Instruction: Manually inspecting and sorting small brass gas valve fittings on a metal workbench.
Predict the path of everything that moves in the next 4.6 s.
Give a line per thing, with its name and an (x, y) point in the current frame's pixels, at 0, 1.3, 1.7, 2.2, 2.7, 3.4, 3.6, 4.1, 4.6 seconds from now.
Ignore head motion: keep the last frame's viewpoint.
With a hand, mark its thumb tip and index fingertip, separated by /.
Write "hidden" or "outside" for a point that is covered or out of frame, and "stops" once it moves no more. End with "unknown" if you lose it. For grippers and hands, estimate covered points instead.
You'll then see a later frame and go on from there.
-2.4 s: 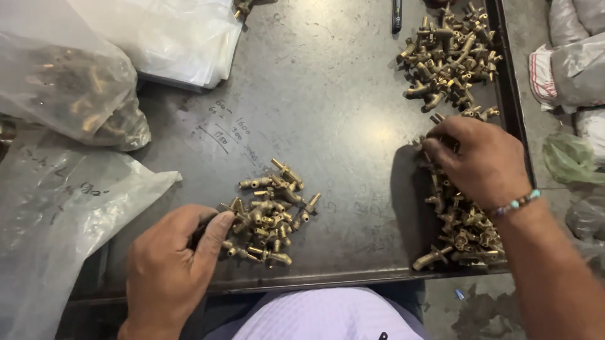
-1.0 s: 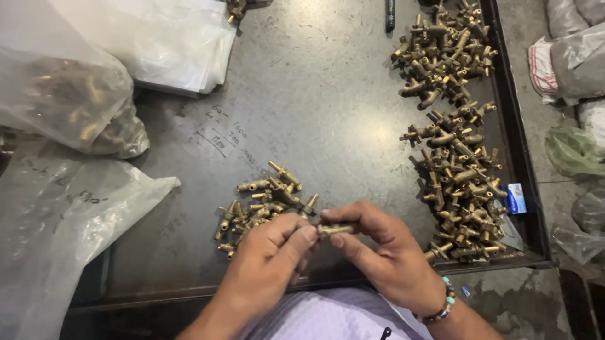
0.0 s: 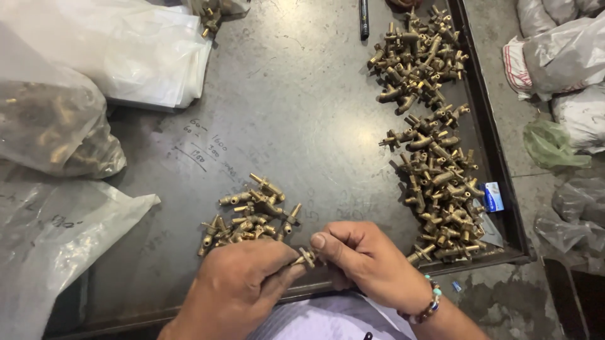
brass valve fitting: (308, 257) (321, 253) (310, 250) (310, 252) (317, 258) (309, 269) (306, 263) (265, 291) (265, 291)
brass valve fitting: hidden hidden hidden hidden hidden hidden hidden (416, 188) (356, 223)
left hand: (299, 271)/(286, 267) (305, 256)/(299, 239) (300, 254)/(287, 255) (297, 251)/(282, 260) (293, 259)/(289, 277) (297, 275)/(288, 270) (292, 269)/(283, 259) (227, 225)/(212, 227) (320, 260)/(318, 236)
right hand: (319, 240)/(324, 266) (339, 238)/(328, 234) (330, 238)/(324, 246) (319, 258)/(314, 242) (321, 263)/(319, 237) (321, 251)/(334, 275) (344, 228)/(346, 225) (398, 196)/(413, 182) (347, 233)/(351, 213)

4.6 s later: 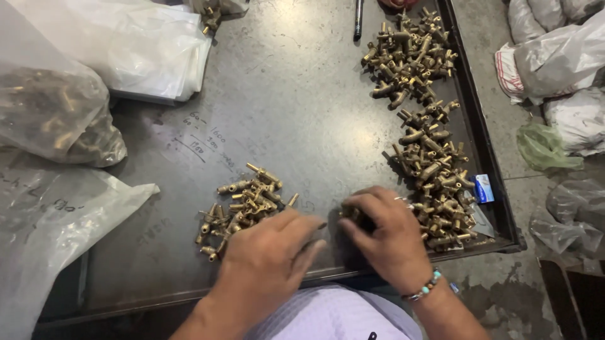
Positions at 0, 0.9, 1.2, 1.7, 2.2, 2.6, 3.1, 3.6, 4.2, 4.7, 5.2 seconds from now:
brass valve fitting: (354, 213) (351, 241) (342, 236) (340, 238) (340, 235) (339, 243) (329, 247) (292, 230) (292, 255) stops
brass valve fitting: hidden hidden hidden hidden hidden hidden hidden hidden (385, 167) (368, 187) (342, 246)
left hand: (318, 246)/(316, 223) (340, 250)/(338, 235) (333, 241)/(315, 244) (333, 240)/(314, 247) (318, 230)/(318, 259) (320, 253)/(312, 258) (319, 258)/(306, 255) (284, 243)/(276, 238) (247, 220)/(237, 209) (293, 236)/(283, 213) (328, 255)/(321, 246)
right hand: (344, 224)/(348, 203) (357, 224)/(341, 221) (354, 227)/(349, 234) (352, 231)/(347, 234) (345, 248)/(344, 225) (345, 252)/(342, 228) (343, 232)/(342, 251) (390, 184)/(399, 172) (381, 182)/(391, 173) (371, 196)/(374, 186) (350, 231)/(343, 234)

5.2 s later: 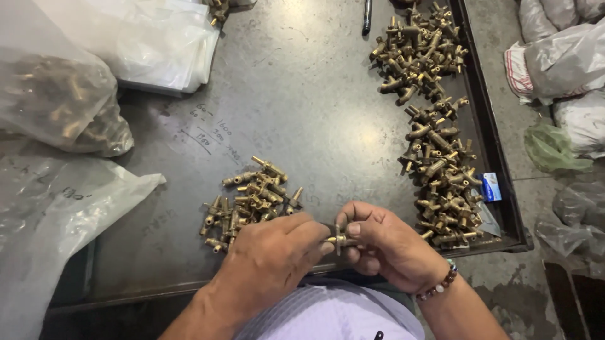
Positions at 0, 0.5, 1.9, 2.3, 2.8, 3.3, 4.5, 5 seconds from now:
brass valve fitting: (341, 241) (325, 237) (330, 244) (322, 251) (270, 219) hidden hidden hidden
brass valve fitting: hidden hidden hidden hidden hidden (402, 147) (332, 237) (334, 232)
left hand: (327, 249)/(321, 240) (317, 242)/(301, 243) (313, 255)/(303, 252) (304, 263)/(303, 257) (261, 227)/(251, 220) (241, 216)/(227, 204) (320, 244)/(305, 246) (330, 237)/(313, 242)
right hand: (350, 226)/(343, 230) (340, 233)/(334, 240) (335, 252)/(331, 229) (334, 244)/(342, 265) (414, 144)/(417, 130) (407, 152)/(411, 137) (346, 222)/(344, 241) (345, 224)/(341, 240)

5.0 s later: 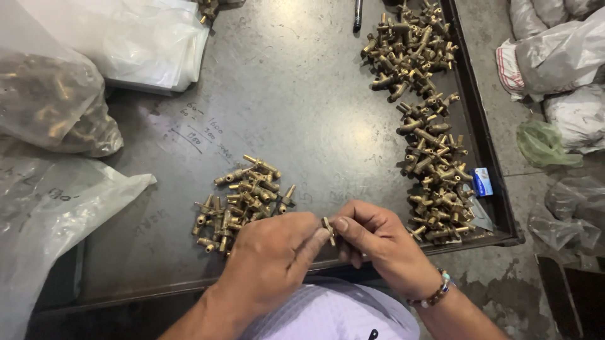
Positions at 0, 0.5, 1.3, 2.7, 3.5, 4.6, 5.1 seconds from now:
brass valve fitting: hidden hidden hidden (364, 210) (333, 231) (335, 226) (332, 237)
left hand: (325, 235)/(309, 240) (313, 227)/(315, 252) (321, 241)/(313, 235) (301, 224)/(294, 195) (321, 244)/(310, 239) (312, 235)/(310, 246) (321, 246)/(308, 246)
right hand: (341, 222)/(337, 238) (338, 239)/(332, 207) (345, 223)/(337, 232) (379, 200)/(374, 201) (352, 215)/(339, 231) (339, 238)/(330, 217) (345, 226)/(339, 248)

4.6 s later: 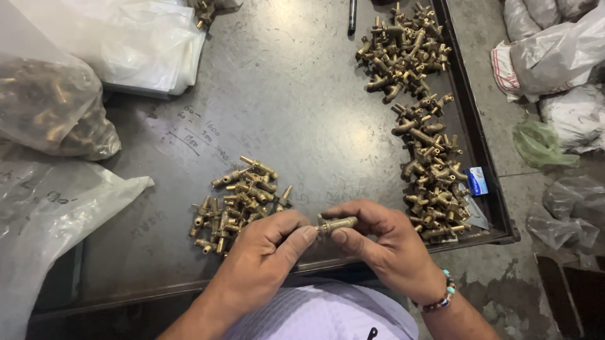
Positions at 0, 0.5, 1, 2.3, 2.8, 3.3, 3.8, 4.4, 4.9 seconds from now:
brass valve fitting: (333, 225) (330, 236) (294, 217) hidden hidden hidden hidden hidden hidden
brass valve fitting: hidden hidden hidden (319, 205) (311, 207) (311, 211) (308, 220) (307, 219) (322, 212)
left hand: (310, 233)/(308, 245) (318, 244)/(306, 244) (284, 228)/(271, 231) (307, 219)/(298, 209) (299, 212)/(283, 221) (292, 223)/(296, 231) (299, 231)/(276, 232) (301, 225)/(288, 228) (294, 216)/(300, 237)
right hand: (337, 237)/(328, 216) (343, 225)/(337, 248) (388, 186)/(391, 172) (335, 194)/(319, 196) (323, 204)/(310, 200) (320, 218)/(312, 194) (320, 203)/(324, 225) (320, 211)/(313, 227) (325, 225)/(316, 195)

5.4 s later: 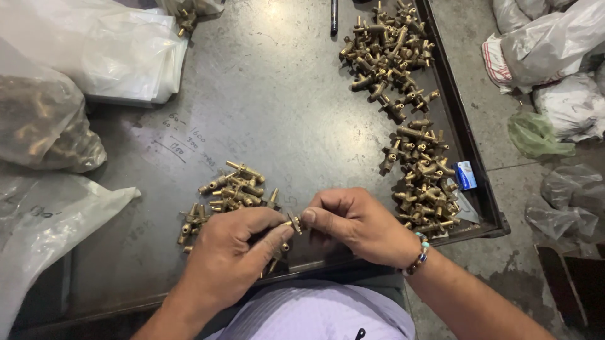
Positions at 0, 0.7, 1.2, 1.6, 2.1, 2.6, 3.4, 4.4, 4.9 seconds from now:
brass valve fitting: (296, 223) (234, 209) hidden hidden hidden hidden hidden hidden hidden
brass valve fitting: hidden hidden (329, 209) (314, 231) (312, 232) (317, 230) (307, 234) hidden hidden
left hand: (288, 233)/(286, 228) (214, 222)/(208, 210) (274, 227)/(267, 202) (299, 245)/(297, 231) (303, 240)/(284, 244) (292, 229)/(295, 253) (293, 247)/(288, 238) (243, 206)/(234, 188) (250, 207)/(241, 193)
right hand: (308, 216)/(308, 228) (377, 163)/(403, 147) (345, 209)/(335, 202) (330, 211)/(316, 219) (326, 226)/(320, 236) (323, 240)/(317, 210) (321, 218)/(327, 245) (420, 116)/(438, 101) (393, 153)/(402, 136)

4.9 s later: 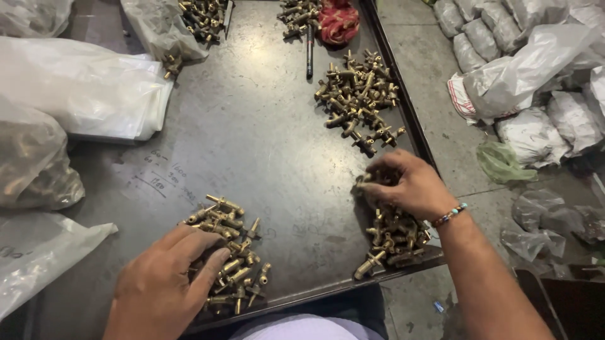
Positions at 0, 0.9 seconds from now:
left hand: (226, 250)/(218, 236) (259, 253)/(251, 233)
right hand: (368, 186)/(375, 169) (362, 190)/(359, 187)

